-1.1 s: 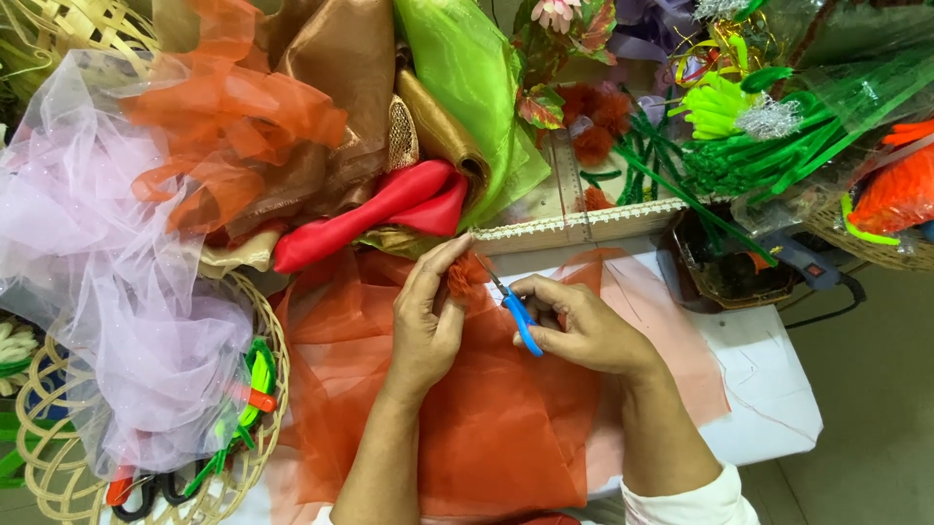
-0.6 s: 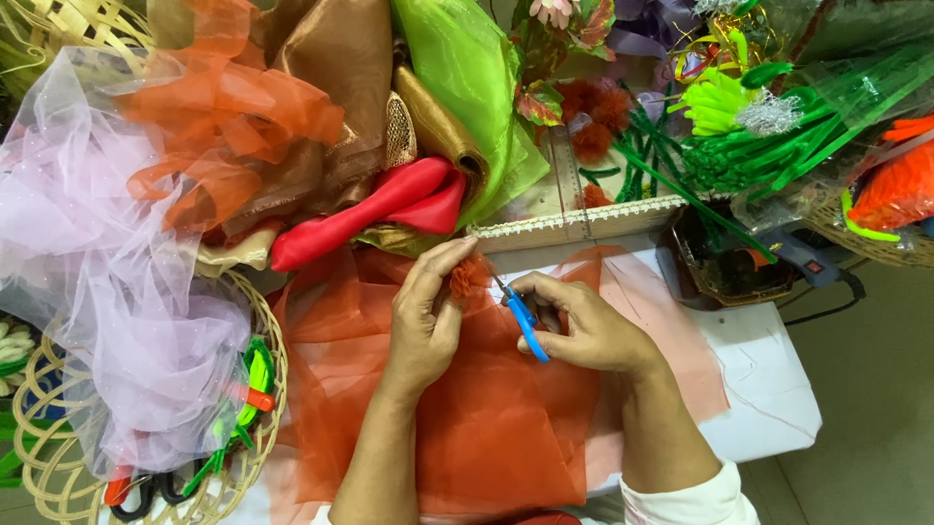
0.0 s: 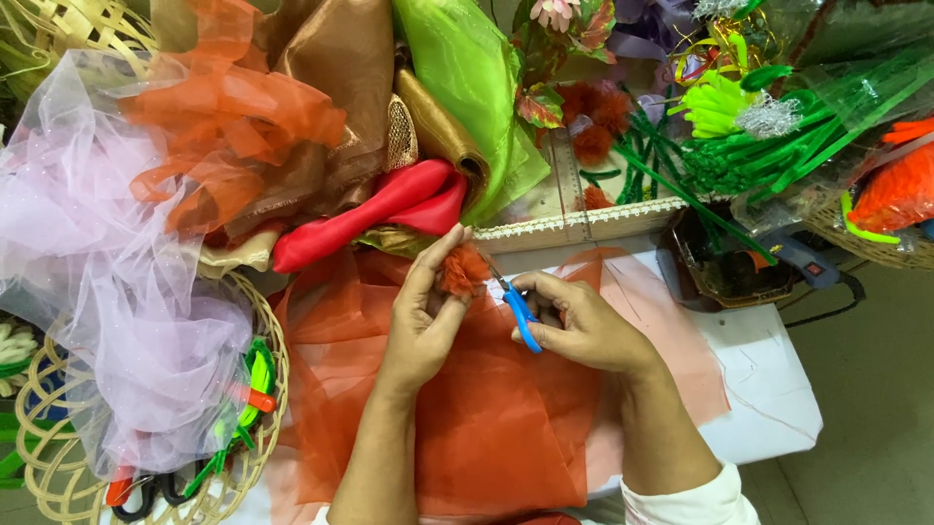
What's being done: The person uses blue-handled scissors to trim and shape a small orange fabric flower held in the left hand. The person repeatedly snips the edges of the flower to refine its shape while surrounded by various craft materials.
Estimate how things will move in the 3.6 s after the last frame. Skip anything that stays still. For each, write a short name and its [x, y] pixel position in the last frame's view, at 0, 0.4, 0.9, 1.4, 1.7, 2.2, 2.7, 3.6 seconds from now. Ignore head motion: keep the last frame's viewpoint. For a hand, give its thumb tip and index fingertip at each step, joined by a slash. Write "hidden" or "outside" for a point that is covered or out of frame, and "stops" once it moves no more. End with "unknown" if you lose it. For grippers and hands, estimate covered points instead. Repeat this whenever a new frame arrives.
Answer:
left hand: [464, 295]/[462, 229] [478, 289]/[461, 228] [478, 288]/[459, 229] [478, 291]/[461, 244] [480, 290]/[470, 250] [485, 290]/[473, 254] [474, 285]/[468, 249] [470, 283]/[466, 249]

